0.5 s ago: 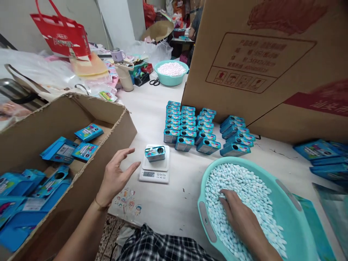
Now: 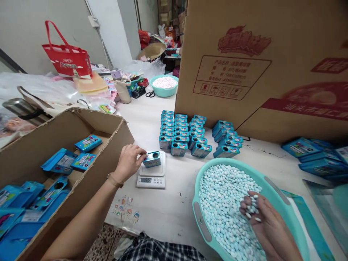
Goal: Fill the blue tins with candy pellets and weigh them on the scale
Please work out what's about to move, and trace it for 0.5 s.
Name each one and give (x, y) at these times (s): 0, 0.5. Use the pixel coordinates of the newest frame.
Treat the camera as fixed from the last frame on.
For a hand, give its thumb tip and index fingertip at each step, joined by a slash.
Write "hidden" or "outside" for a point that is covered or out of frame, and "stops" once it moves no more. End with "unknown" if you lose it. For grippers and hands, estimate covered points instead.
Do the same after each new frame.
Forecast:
left hand: (146, 154)/(146, 155) (150, 154)/(153, 157)
right hand: (255, 195)/(247, 194) (198, 173)/(194, 175)

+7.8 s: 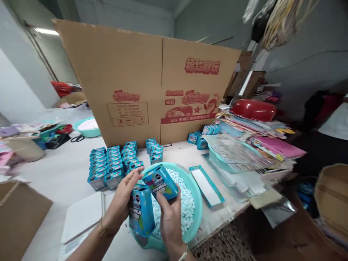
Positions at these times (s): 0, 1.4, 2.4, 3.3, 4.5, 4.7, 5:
blue candy tin: (162, 184) (134, 185) (161, 186) (158, 188) (157, 189) (158, 193) (158, 190)
blue candy tin: (141, 210) (140, 197) (162, 195) (158, 196) (158, 196) (159, 201) (160, 197)
left hand: (140, 173)/(144, 167) (141, 192)/(136, 184) (161, 196)/(159, 179) (157, 196)/(156, 177) (156, 197)/(156, 181) (153, 202)/(155, 188) (157, 198)/(155, 186)
right hand: (160, 192)/(168, 181) (162, 203)/(156, 200) (169, 169)/(168, 171) (161, 169)/(161, 172) (160, 166)/(160, 168) (156, 172)/(159, 169) (164, 168)/(164, 171)

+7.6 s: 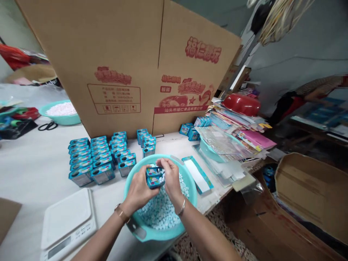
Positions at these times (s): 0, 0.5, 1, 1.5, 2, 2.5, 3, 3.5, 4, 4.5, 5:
blue candy tin: (154, 173) (155, 175) (149, 181) (53, 217) (56, 209) (57, 210) (57, 210) (74, 195) (158, 180) (147, 179) (60, 208)
blue candy tin: (156, 181) (155, 184) (146, 195) (45, 239) (37, 236) outside (95, 257) stops
left hand: (157, 183)/(153, 165) (159, 191)/(153, 169) (152, 204)/(146, 175) (49, 244)/(42, 212) (37, 239)/(35, 208) outside outside/(37, 251) (75, 202)/(72, 192) (153, 185)/(164, 173) (148, 184)/(155, 168) (59, 213)/(56, 205)
right hand: (162, 156)/(158, 159) (169, 156)/(163, 159) (168, 159)/(161, 159) (159, 184)/(159, 176) (152, 185)/(153, 178) (148, 194)/(148, 182) (161, 186)/(162, 181) (155, 173)/(154, 173) (161, 170)/(160, 172) unknown

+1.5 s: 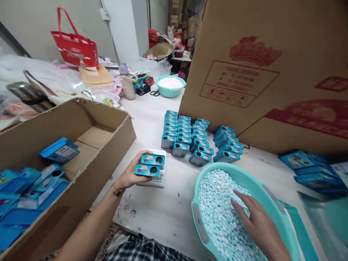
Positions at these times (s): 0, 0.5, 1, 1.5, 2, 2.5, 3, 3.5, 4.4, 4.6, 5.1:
blue candy tin: (153, 160) (152, 154) (152, 155) (152, 155) (168, 156) (262, 216) (248, 201) (156, 157) stops
blue candy tin: (147, 170) (141, 162) (143, 211) (163, 207) stops
left hand: (153, 179)/(152, 154) (145, 167)/(146, 146) (145, 221)/(152, 198) (141, 187)/(142, 173) (167, 162)/(167, 152) (251, 213)/(277, 215) (246, 208)/(264, 197) (156, 160)/(154, 152) (135, 159)/(135, 144) (147, 162)/(143, 142) (154, 162)/(151, 144)
right hand: (233, 203)/(232, 192) (224, 197)/(223, 188) (213, 199)/(215, 186) (232, 205)/(232, 200) (245, 194)/(237, 190) (256, 197)/(251, 198) unknown

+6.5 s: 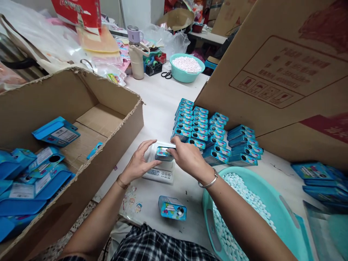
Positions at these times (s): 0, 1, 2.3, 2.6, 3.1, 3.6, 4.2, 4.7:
blue candy tin: (165, 154) (166, 154) (204, 164) (203, 160) (217, 165) (219, 165) stops
blue candy tin: (172, 209) (172, 209) (172, 209) (172, 209) (172, 209) (172, 209) (161, 158) (165, 151)
left hand: (160, 161)/(158, 141) (160, 161)/(157, 140) (200, 165)/(202, 158) (203, 168)/(205, 155) (223, 164)/(211, 157) (175, 222)/(184, 187) (162, 164)/(163, 154) (156, 158)/(151, 133)
right hand: (170, 149)/(172, 144) (172, 148)/(175, 143) (293, 225)/(300, 225) (303, 237)/(309, 237) (297, 229)/(301, 228) (292, 227)/(297, 226) (231, 205)/(237, 193) (256, 204)/(253, 201)

